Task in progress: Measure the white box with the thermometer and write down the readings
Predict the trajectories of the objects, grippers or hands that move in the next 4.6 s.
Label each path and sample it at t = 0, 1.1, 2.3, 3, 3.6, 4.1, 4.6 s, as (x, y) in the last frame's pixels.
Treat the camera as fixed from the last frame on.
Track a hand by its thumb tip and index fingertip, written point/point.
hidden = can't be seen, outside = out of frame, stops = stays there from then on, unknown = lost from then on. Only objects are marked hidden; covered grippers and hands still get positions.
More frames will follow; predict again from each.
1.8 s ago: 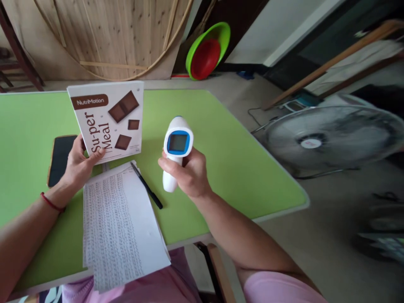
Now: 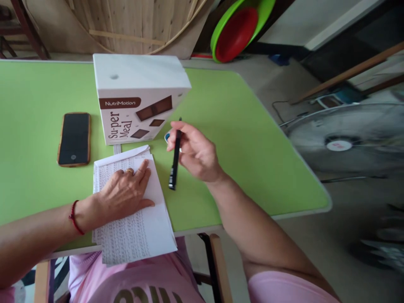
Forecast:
black pen: (175, 156) (184, 158) stops
right hand: (172, 151)/(169, 133) (152, 155)/(156, 160) (152, 155)/(158, 159) stops

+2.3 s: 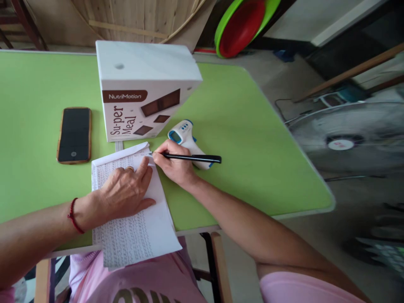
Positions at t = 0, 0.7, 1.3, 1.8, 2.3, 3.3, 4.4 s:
black pen: (186, 157) (186, 157) (187, 157) (188, 157) (189, 157) (179, 169) (207, 165)
handwritten paper sheets: (134, 206) (134, 206) (134, 206) (134, 206) (134, 206) (134, 206) (142, 200)
left hand: (150, 198)/(147, 171) (151, 198)/(145, 170) (151, 197)/(145, 169) (151, 197)/(145, 171) (151, 197)/(145, 171) (150, 200)/(146, 173) (129, 152)/(128, 149)
right hand: (154, 152)/(160, 157) (155, 152)/(160, 157) (155, 153)/(161, 158) (157, 152)/(162, 157) (157, 152)/(161, 157) (158, 150)/(154, 153) (162, 157)/(174, 144)

